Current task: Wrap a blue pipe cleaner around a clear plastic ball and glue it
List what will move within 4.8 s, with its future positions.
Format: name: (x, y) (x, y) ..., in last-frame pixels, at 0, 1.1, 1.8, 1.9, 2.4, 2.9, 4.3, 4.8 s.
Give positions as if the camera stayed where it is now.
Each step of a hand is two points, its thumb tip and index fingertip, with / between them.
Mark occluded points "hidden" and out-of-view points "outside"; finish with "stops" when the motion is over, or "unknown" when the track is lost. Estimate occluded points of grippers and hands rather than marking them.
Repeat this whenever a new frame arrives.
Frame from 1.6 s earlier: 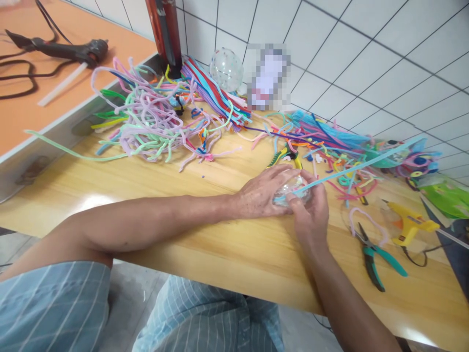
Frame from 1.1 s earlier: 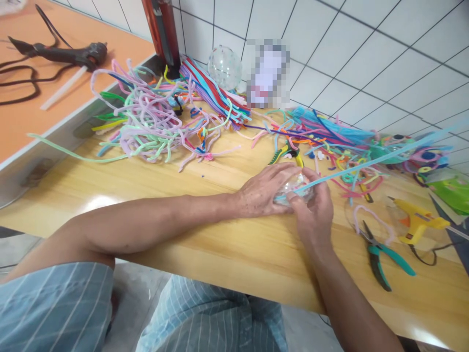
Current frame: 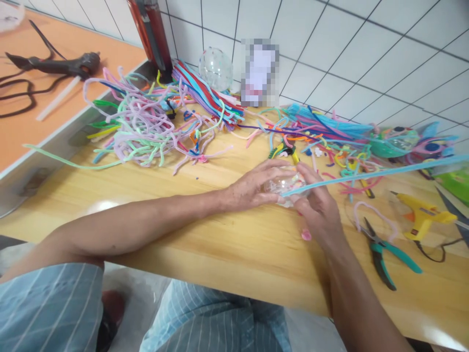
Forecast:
light blue pipe cleaner: (370, 174) (348, 144) (349, 146) (354, 144) (377, 151) (376, 142) (381, 152) (361, 140)
right hand: (290, 194)/(294, 167) (296, 183)/(293, 168) (296, 184)/(291, 171) (297, 183)/(293, 173) (297, 181)/(298, 179) (296, 184)/(295, 179) (299, 184)/(298, 182) (312, 183)/(304, 175)

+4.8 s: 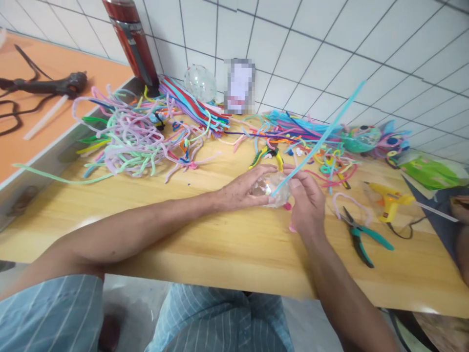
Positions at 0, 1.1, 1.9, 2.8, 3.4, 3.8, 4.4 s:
light blue pipe cleaner: (322, 140) (341, 163) (312, 160) (342, 146) (334, 156) (335, 166) (331, 165)
yellow hot glue gun: (391, 200) (391, 200) (391, 200) (331, 204) (321, 202) stops
left hand: (273, 202)/(280, 172) (270, 212)/(287, 184) (266, 206)/(280, 184) (272, 214)/(285, 184) stops
right hand: (289, 178)/(283, 173) (275, 209)/(279, 187) (354, 203)/(358, 197) (318, 213)/(317, 217) (307, 215)/(311, 216) (306, 217)/(313, 222) (307, 214)/(308, 216)

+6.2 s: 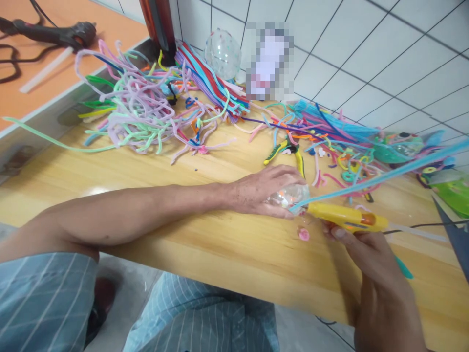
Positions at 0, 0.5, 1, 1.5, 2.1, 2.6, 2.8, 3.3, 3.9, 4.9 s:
light blue pipe cleaner: (379, 179) (378, 173) (379, 172) (378, 166) (380, 178) (374, 158) (376, 181) (377, 191) (379, 171) (375, 173)
right hand: (329, 227)/(325, 228) (328, 224)/(325, 225) (328, 223)/(326, 224) (329, 225)/(328, 226) (329, 227)/(327, 227) (326, 230)/(330, 232) (326, 227)/(330, 228) (329, 230)/(330, 230) (330, 227)/(334, 228) (333, 226)/(336, 233)

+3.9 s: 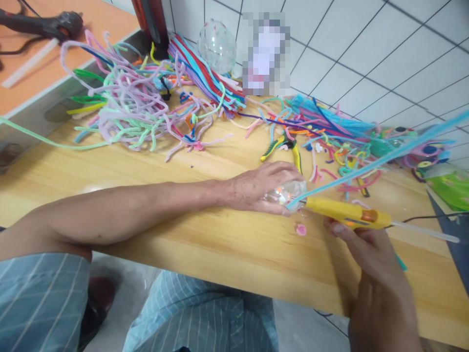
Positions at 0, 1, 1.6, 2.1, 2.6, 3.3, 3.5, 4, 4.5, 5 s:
clear plastic ball with sequins: (287, 195) (287, 195) (287, 195) (285, 193) (286, 191) (287, 183) (286, 185) (281, 187) stops
light blue pipe cleaner: (375, 164) (372, 166) (383, 168) (372, 150) (385, 134) (327, 100) (300, 121) (342, 104) (299, 121) (295, 123)
yellow hot glue gun: (348, 214) (351, 215) (367, 212) (459, 222) (458, 223) (454, 224) stops
left hand: (287, 214)/(305, 185) (287, 214)/(304, 185) (286, 214)/(305, 185) (283, 211)/(303, 183) (284, 212)/(302, 181) (300, 200)/(300, 161) (299, 203)/(299, 164) (295, 213)/(293, 166) (291, 207)/(293, 168) (287, 209)/(289, 168)
right hand: (327, 222)/(330, 222) (329, 221)/(332, 227) (347, 220)/(342, 220) (437, 208)/(432, 207) unknown

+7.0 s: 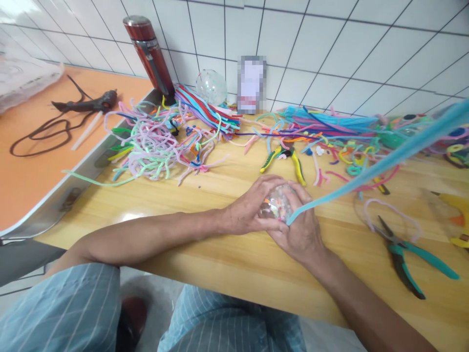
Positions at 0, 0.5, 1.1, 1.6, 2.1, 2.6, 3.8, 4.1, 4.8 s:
light blue pipe cleaner: (374, 172) (369, 225) (363, 229) (360, 226) (357, 226) (357, 224) (363, 219) (360, 219) (359, 224)
left hand: (283, 239)/(290, 183) (277, 227)/(283, 191) (272, 211)/(278, 199) (273, 211)/(282, 197) (275, 210)/(289, 185) (280, 207)/(292, 179) (281, 220)/(292, 180) stops

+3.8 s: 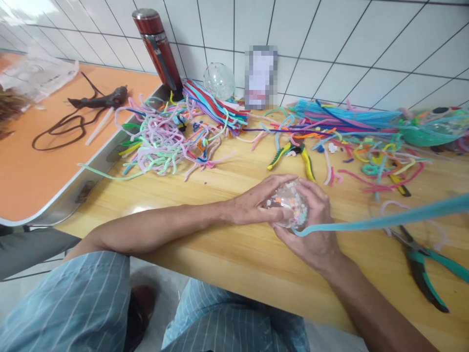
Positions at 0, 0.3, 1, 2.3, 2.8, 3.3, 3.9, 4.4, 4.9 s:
clear plastic ball with sequins: (287, 206) (287, 206) (287, 204) (288, 196) stops
light blue pipe cleaner: (381, 222) (378, 222) (376, 228) (397, 167) (390, 163) (363, 163) (382, 152) (397, 197) (396, 205)
left hand: (288, 220)/(301, 178) (289, 219)/(302, 179) (288, 219)/(302, 176) (292, 202)/(289, 174) (291, 202)/(289, 173) (294, 202)/(289, 174) (293, 200)/(292, 173) (292, 202)/(294, 171) (292, 206)/(295, 171)
right hand: (273, 217)/(295, 183) (274, 216)/(295, 183) (275, 222)/(300, 182) (290, 212)/(303, 175) (291, 212)/(303, 174) (300, 205)/(304, 173) (300, 205)/(302, 173) (295, 209)/(305, 172) (292, 212)/(306, 175)

